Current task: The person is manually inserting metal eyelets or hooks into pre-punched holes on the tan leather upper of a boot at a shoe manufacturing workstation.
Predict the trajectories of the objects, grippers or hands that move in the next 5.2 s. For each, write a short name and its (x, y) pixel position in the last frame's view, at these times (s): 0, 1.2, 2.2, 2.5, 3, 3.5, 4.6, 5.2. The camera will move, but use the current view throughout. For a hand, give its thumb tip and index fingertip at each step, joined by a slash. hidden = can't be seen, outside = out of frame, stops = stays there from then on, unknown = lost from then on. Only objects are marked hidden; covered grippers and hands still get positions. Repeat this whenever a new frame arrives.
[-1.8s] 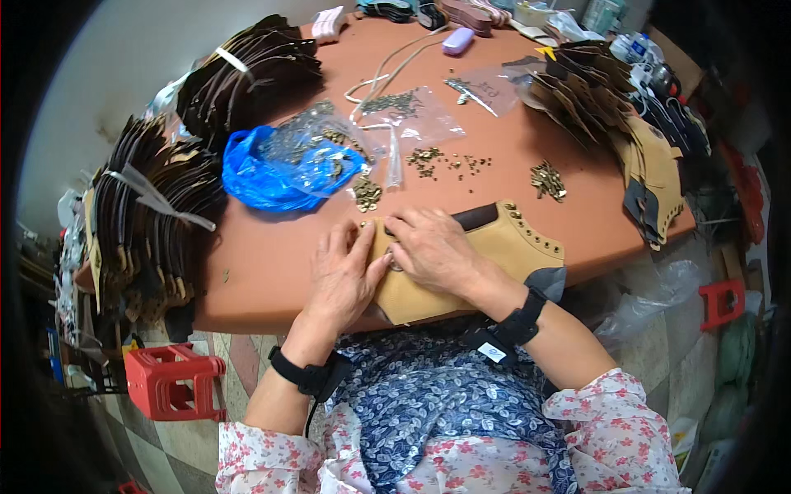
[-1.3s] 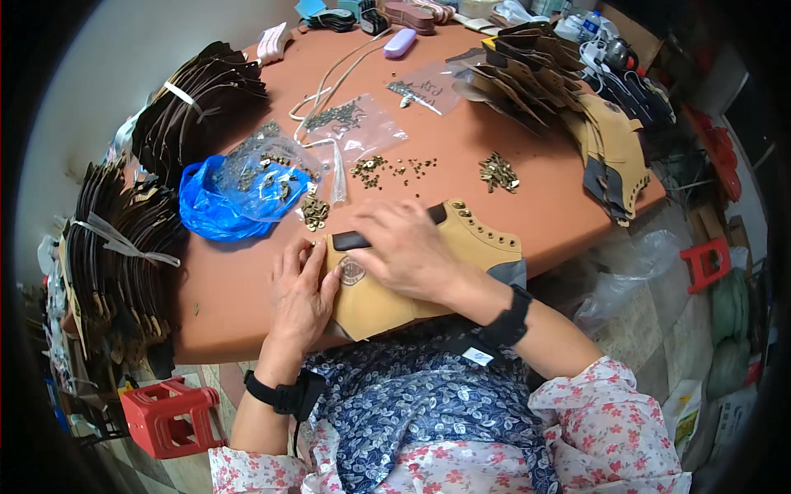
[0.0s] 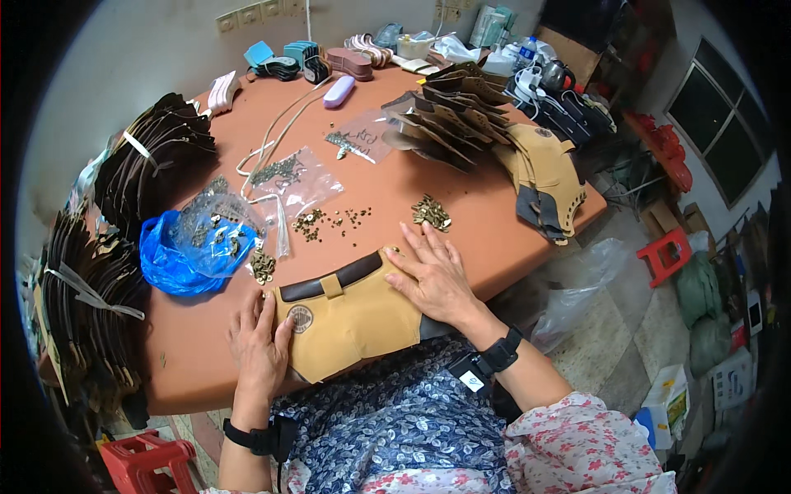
tan leather boot upper: (355, 319) (347, 319) (571, 137) (553, 158) (540, 176) stops
tan leather boot upper: hidden hidden hidden hidden hidden hidden (391, 202) (318, 331)
left hand: (287, 323)/(270, 296) (297, 319)/(277, 291) (227, 332)/(213, 313) (234, 334)/(221, 317) (231, 341)/(220, 324) (233, 353)/(219, 335) (277, 341)/(228, 300) (276, 366)/(284, 362)
right hand: (386, 283)/(390, 252) (387, 285)/(394, 243) (602, 114)/(594, 122) (578, 130)/(580, 130) (544, 123)/(549, 114) (483, 74)/(473, 59) (509, 115)/(499, 102) (408, 264)/(413, 268)

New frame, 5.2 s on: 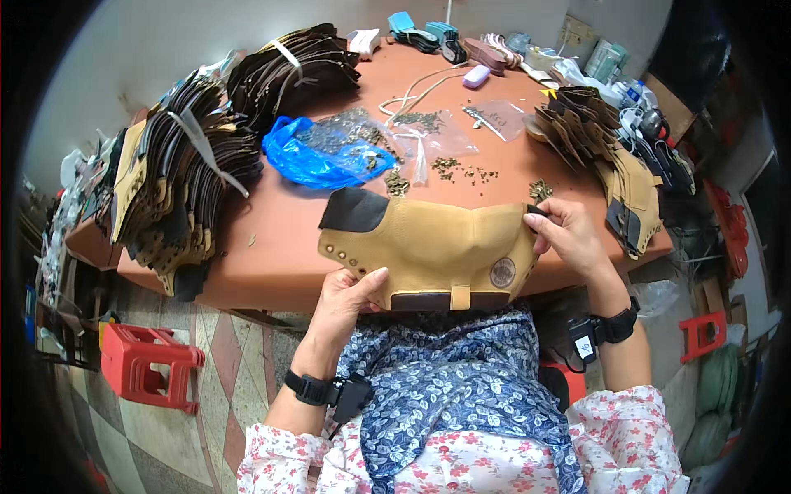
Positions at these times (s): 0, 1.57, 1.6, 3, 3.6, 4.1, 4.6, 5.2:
tan leather boot upper: (435, 251) (414, 248) (413, 248) (476, 259) (433, 255) stops
left hand: (382, 271)/(386, 273) (364, 282)/(364, 268) (364, 279)/(364, 265) (391, 279)/(403, 240) (405, 272)/(422, 240) (401, 287)/(417, 246) (477, 323)/(490, 246) (475, 311)/(482, 239)
right hand: (527, 218)/(527, 224) (512, 228)/(509, 234) (510, 242)/(506, 249) (524, 213)/(494, 214) (454, 208)/(447, 211) (504, 265)/(507, 239) (493, 273)/(498, 241) (537, 212)/(533, 205)

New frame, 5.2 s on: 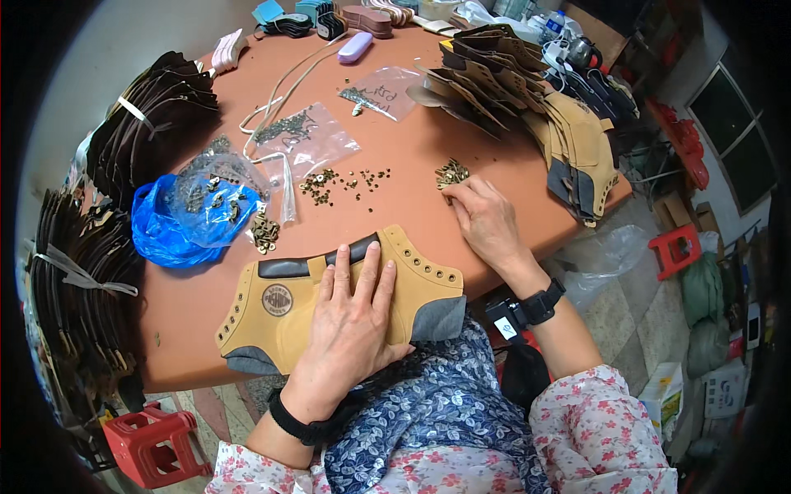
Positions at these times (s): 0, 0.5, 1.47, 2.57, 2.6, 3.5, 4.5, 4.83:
brass lace hook: hidden (444, 210) (431, 215) (382, 233) (386, 232) stops
right hand: (456, 202)/(448, 195) (456, 215)/(454, 207) (437, 219)/(443, 213) (395, 236)/(400, 228) (397, 236)/(402, 227) (413, 243)/(397, 231) (398, 238)/(398, 229) (403, 232)/(405, 225)

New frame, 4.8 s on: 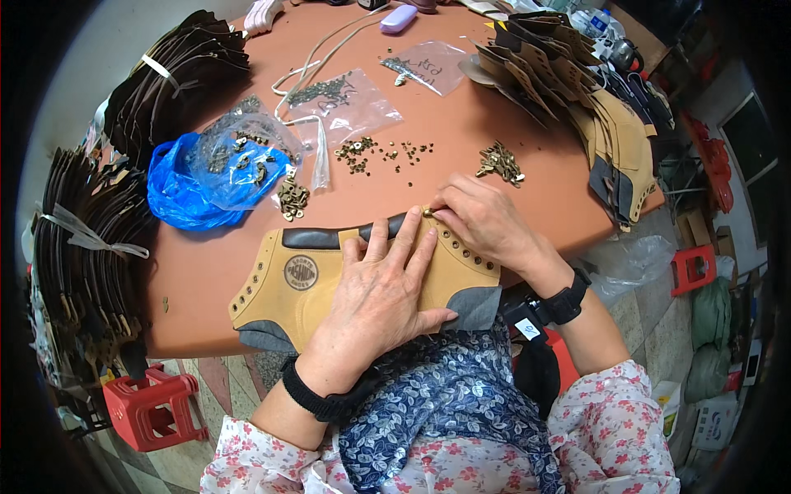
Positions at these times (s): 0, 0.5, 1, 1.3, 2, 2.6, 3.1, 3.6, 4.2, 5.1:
small brass rivet: (410, 184) (410, 184) (410, 184) (413, 184) (437, 207) (434, 209) (434, 210) hidden hidden hidden
right hand: (440, 212)/(444, 204) (447, 221)/(440, 210) (446, 218)/(437, 206) (420, 184)/(422, 181) (443, 206)/(445, 200) (442, 209)/(443, 202) (441, 209)/(443, 204) (447, 221)/(441, 213) (447, 219)/(444, 203) (440, 212)/(442, 207)

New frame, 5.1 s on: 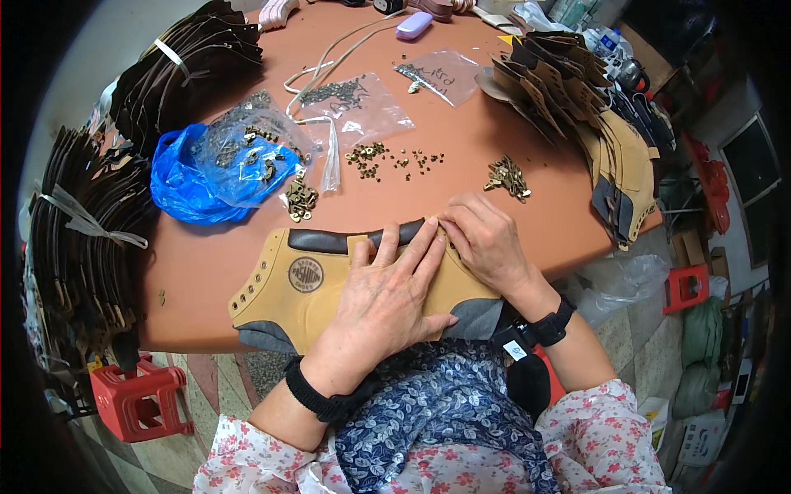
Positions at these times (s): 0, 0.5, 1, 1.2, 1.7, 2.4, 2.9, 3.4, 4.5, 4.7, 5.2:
brass lace hook: hidden hidden hidden hidden (520, 194) (509, 209) (485, 221) (435, 232) stops
right hand: (447, 222)/(450, 217) (448, 236)/(445, 227) (461, 230)/(454, 214) (501, 213)/(498, 200) (513, 202)/(516, 188) (516, 216)/(518, 207) (486, 225)/(491, 220) (449, 234)/(446, 224) (442, 238)/(448, 229) stops

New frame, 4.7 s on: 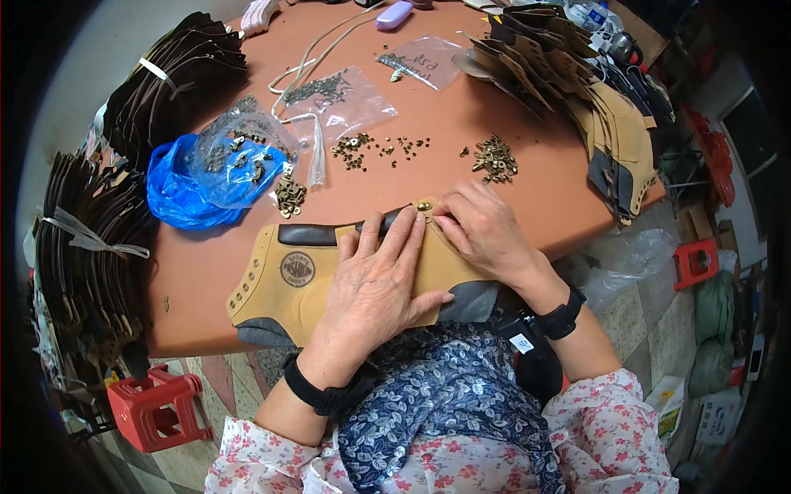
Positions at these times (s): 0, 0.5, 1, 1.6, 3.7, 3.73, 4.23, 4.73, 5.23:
right hand: (437, 223)/(443, 214) (433, 224)/(438, 214) (441, 221)/(440, 213) (451, 234)/(441, 218) (445, 214)/(446, 211) (445, 215)/(446, 211) (444, 215)/(444, 211) (442, 221)/(443, 219) (449, 223)/(448, 215)

